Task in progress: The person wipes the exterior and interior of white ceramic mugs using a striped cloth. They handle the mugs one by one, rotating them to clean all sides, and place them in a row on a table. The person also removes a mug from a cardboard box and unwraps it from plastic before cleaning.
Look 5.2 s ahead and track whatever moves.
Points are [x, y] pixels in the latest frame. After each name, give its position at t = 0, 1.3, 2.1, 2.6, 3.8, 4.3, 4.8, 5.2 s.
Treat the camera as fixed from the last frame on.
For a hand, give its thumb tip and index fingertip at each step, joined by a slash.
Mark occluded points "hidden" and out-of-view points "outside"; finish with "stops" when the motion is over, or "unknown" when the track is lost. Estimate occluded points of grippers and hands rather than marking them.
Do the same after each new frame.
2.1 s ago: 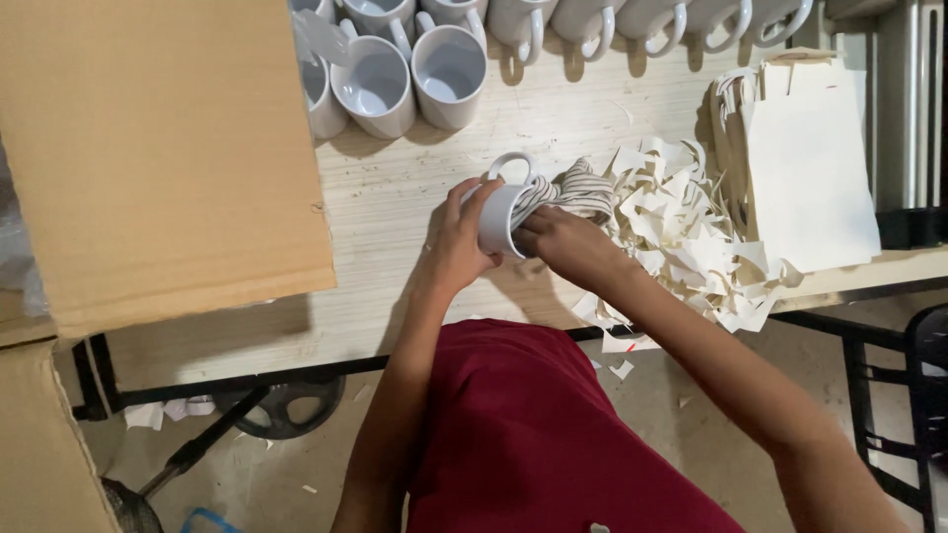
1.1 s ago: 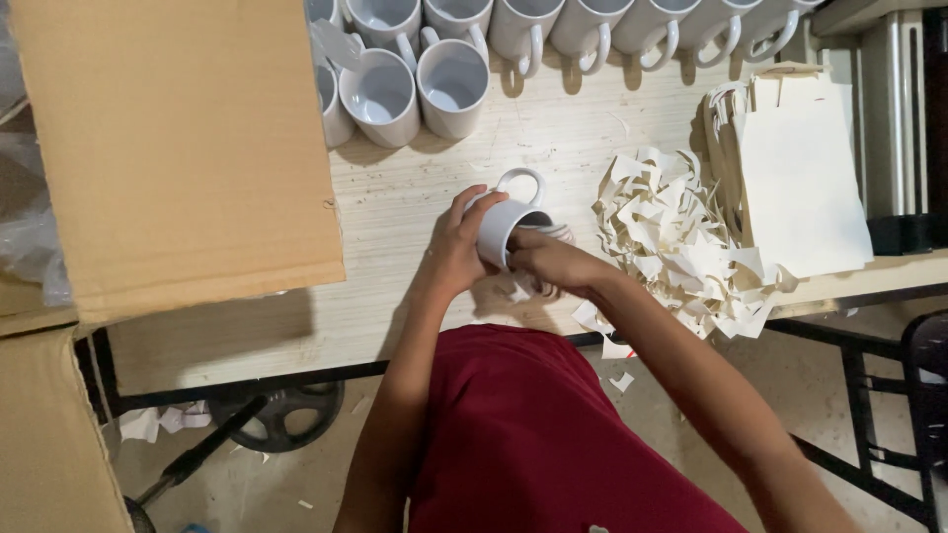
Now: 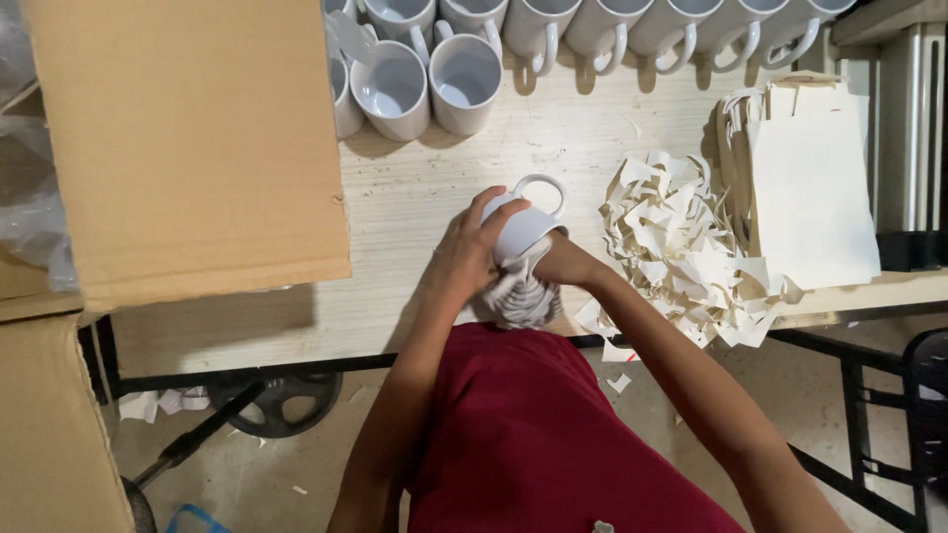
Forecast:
white ceramic mug: [518, 230] [523, 227] [482, 189] [487, 207] [513, 232] [514, 235] [500, 226] [486, 216]
striped cloth: [523, 293] [551, 265] [526, 195] [524, 190] [576, 231] [568, 216] [560, 264] [549, 260]
left hand: [505, 271]/[525, 202] [512, 268]/[517, 191] [505, 234]/[483, 202] [489, 232]/[505, 209] [474, 234]/[511, 213] [486, 237]/[501, 202] [483, 243]/[480, 187] [457, 238]/[476, 202]
right hand: [508, 255]/[496, 234] [557, 263]/[560, 237] [545, 191]/[525, 172] [524, 247]/[512, 204] [582, 211]/[584, 189] [572, 207]/[579, 195] [563, 233]/[554, 226] [550, 238]/[539, 219]

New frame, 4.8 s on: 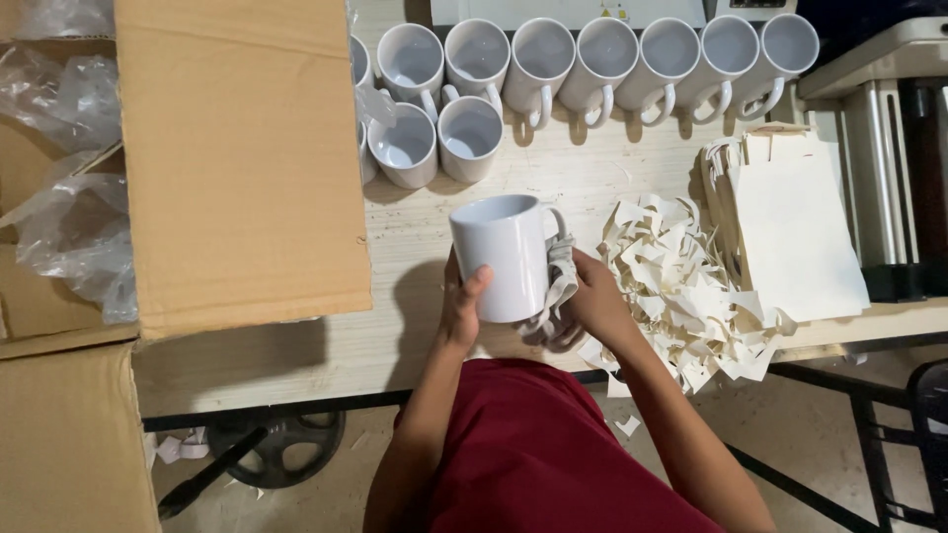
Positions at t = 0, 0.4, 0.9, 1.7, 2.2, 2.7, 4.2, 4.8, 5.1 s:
white ceramic mug: [502, 259] [488, 251] [495, 257] [510, 278] [513, 278] [515, 272] [536, 268] [531, 240] [518, 235]
striped cloth: [558, 293] [548, 290] [548, 303] [577, 270] [567, 252] [577, 275] [587, 240] [544, 265] [551, 240]
left hand: [487, 274]/[482, 225] [463, 271]/[479, 239] [445, 262]/[494, 245] [475, 287]/[497, 246] [483, 285]/[497, 249] [491, 283]/[506, 240] [499, 271]/[482, 236] [473, 259]/[493, 285] [494, 264]/[506, 292]
right hand: [560, 265]/[551, 258] [549, 269]/[538, 253] [547, 291]/[541, 265] [583, 241]/[569, 251] [569, 255]/[581, 239] [594, 280]/[574, 255] [594, 240]/[553, 242] [502, 313]/[507, 288] [520, 292]/[526, 262]

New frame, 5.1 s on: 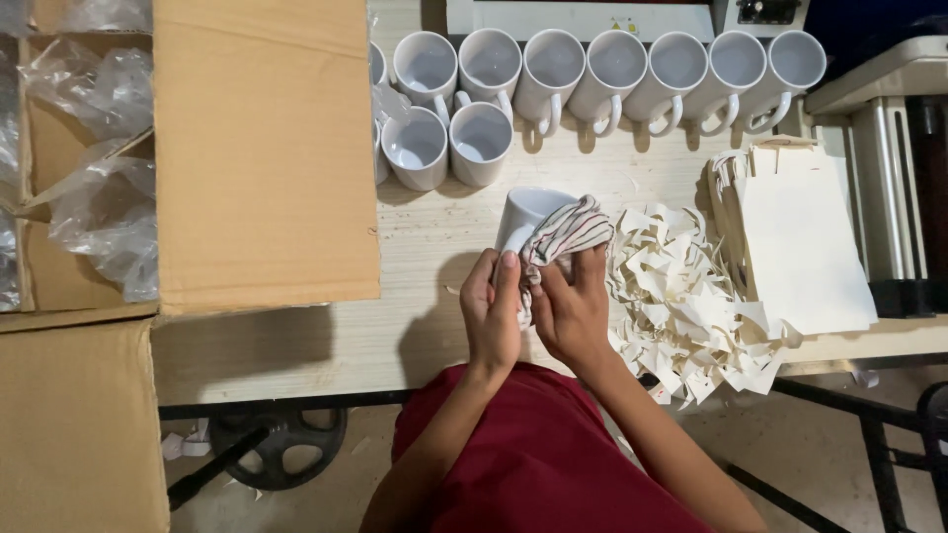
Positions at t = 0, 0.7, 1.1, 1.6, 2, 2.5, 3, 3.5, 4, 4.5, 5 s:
white ceramic mug: [533, 230] [540, 257] [527, 263] [511, 262] [507, 251] [513, 258] [513, 260] [520, 253] [527, 248] [518, 246] [513, 248]
striped cloth: [564, 237] [585, 282] [572, 293] [547, 220] [538, 266] [550, 240] [542, 234] [559, 247] [567, 242] [557, 254] [554, 271]
left hand: [509, 257]/[519, 285] [487, 260]/[476, 281] [491, 283]/[499, 238] [490, 276]/[500, 230] [472, 272]/[484, 223] [506, 281]/[504, 226] [518, 280]/[514, 229] [521, 286]/[522, 241] [519, 291]/[521, 269] [510, 286]/[505, 240] [489, 274]/[497, 251]
right hand: [532, 287]/[539, 258] [580, 249]/[552, 253] [567, 266]/[545, 266] [536, 260]/[555, 202] [544, 331]/[533, 301] [539, 274]/[547, 218] [538, 281]/[542, 223] [569, 227]/[559, 198] [572, 227]/[569, 191] [528, 279]/[580, 222] [532, 314]/[569, 248]

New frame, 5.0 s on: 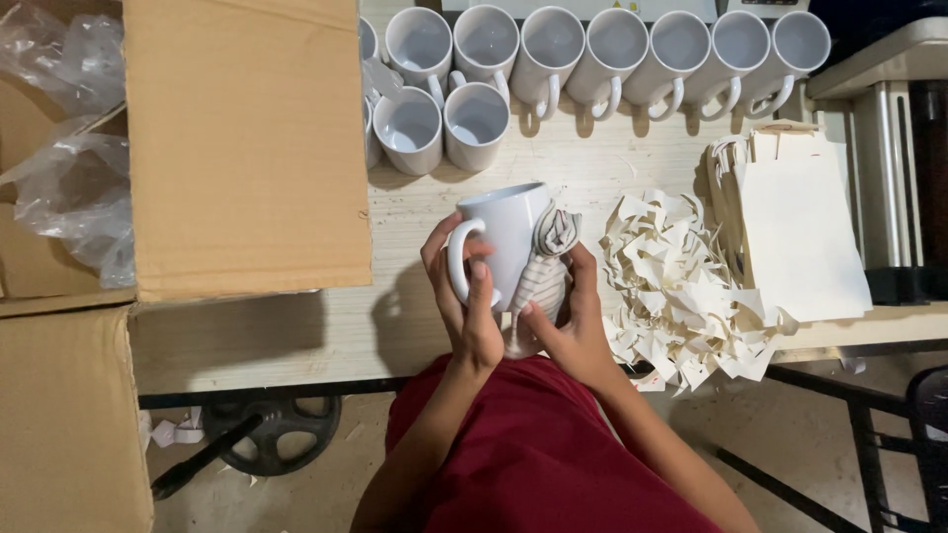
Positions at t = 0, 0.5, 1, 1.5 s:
white ceramic mug: [502, 241] [519, 255] stops
striped cloth: [545, 264] [569, 267] [563, 246] [567, 272]
left hand: [477, 269]/[486, 245] [470, 273]/[468, 223] [500, 282]/[516, 278] [459, 258]/[484, 239]
right hand: [523, 309]/[560, 240] [577, 237]/[546, 235] [585, 228]/[546, 219] [564, 265]/[578, 227]

